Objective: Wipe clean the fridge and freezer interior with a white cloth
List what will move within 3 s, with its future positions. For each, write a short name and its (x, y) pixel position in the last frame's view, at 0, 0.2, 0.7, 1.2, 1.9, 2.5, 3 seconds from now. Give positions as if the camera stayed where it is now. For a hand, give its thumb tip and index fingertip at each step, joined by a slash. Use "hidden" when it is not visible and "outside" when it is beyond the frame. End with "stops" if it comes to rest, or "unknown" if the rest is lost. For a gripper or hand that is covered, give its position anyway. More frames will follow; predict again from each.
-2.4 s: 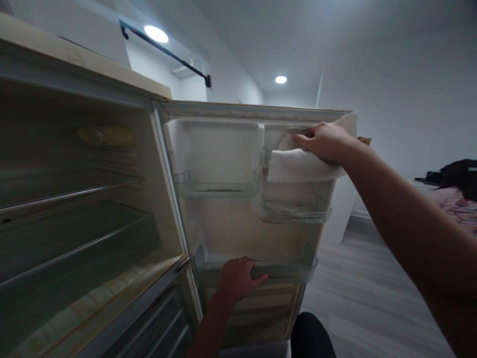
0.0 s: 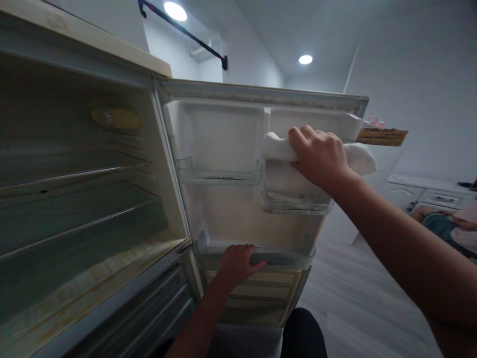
white cloth: (317, 152) (315, 149) (320, 143) (303, 165) (281, 193) (288, 208) (314, 202)
left hand: (265, 264)/(255, 251) (269, 256)/(255, 250) (267, 263)/(255, 252) (262, 273)/(251, 257) (265, 272)/(252, 256) stops
right hand: (290, 160)/(289, 141) (313, 156)/(315, 148) (301, 176)/(296, 152) unknown

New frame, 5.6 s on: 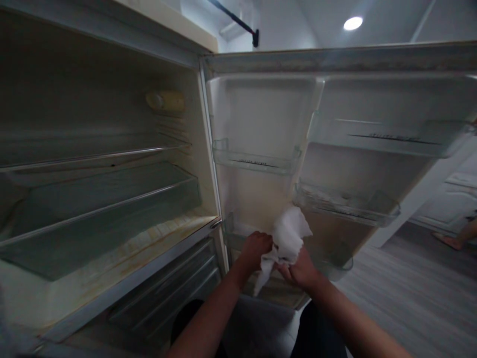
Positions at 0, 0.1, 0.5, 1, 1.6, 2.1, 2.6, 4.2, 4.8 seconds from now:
white cloth: (285, 240) (273, 231) (245, 188) (266, 203) (275, 211) (287, 218) (282, 211) (303, 277) (295, 283)
white fridge door with clear shelves: (302, 179) (302, 179) (300, 177) (299, 177) (298, 176) (296, 178) (302, 174) (300, 162) (300, 162)
right hand: (274, 262)/(271, 253) (265, 242)/(265, 233) (244, 202)/(237, 181) (264, 216)/(255, 196) (289, 218)/(270, 213) (304, 226)/(283, 215) (296, 218)/(275, 211) (310, 285)/(300, 276) (288, 294)/(286, 288)

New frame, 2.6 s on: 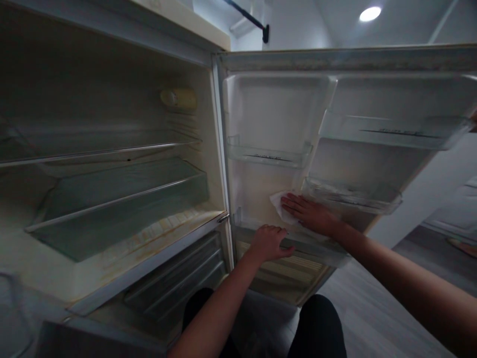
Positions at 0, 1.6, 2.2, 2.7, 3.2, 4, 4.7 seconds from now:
white cloth: (287, 208) (306, 272) (298, 278) (320, 273) (359, 235) (321, 214) (255, 214)
white fridge door with clear shelves: (309, 171) (307, 158) stops
left hand: (294, 250)/(282, 239) (304, 307)/(309, 276) (306, 310)/(308, 280) (319, 349)/(318, 271) (262, 240)/(261, 224) (257, 235)/(253, 231) (255, 237)/(254, 228)
right hand: (301, 215)/(281, 208) (314, 280)/(304, 272) (291, 289)/(289, 283) unknown

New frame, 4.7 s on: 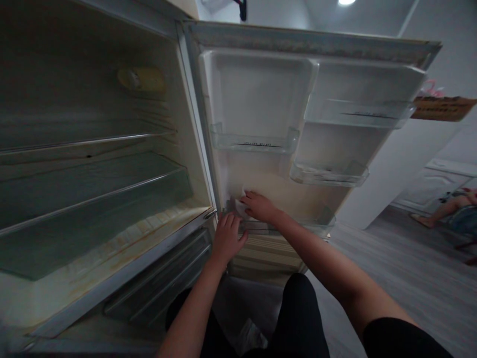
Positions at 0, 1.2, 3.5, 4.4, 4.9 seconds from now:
white cloth: (244, 207) (248, 180) (227, 229) (229, 222) (250, 221)
left hand: (246, 230)/(243, 222) (247, 230)/(243, 221) (241, 250)/(229, 227) (223, 280)/(224, 273) (254, 228)/(245, 207)
right hand: (247, 209)/(241, 202) (238, 186)/(235, 162) (230, 236)/(231, 235) (229, 231)/(231, 220) (259, 229)/(261, 220)

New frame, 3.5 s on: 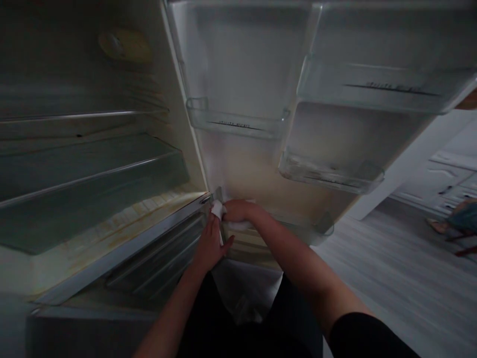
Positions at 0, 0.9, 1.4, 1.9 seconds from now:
white cloth: (221, 214) (223, 208) (244, 208) (307, 196)
white fridge door with clear shelves: (287, 134) (292, 128) (291, 125) (288, 122)
left hand: (233, 235)/(222, 212) (216, 262)/(217, 256) (247, 214)/(239, 194) (251, 212)/(243, 204)
right hand: (223, 221)/(224, 220) (222, 216)/(225, 206) (253, 215)/(255, 207) (305, 197)/(306, 199)

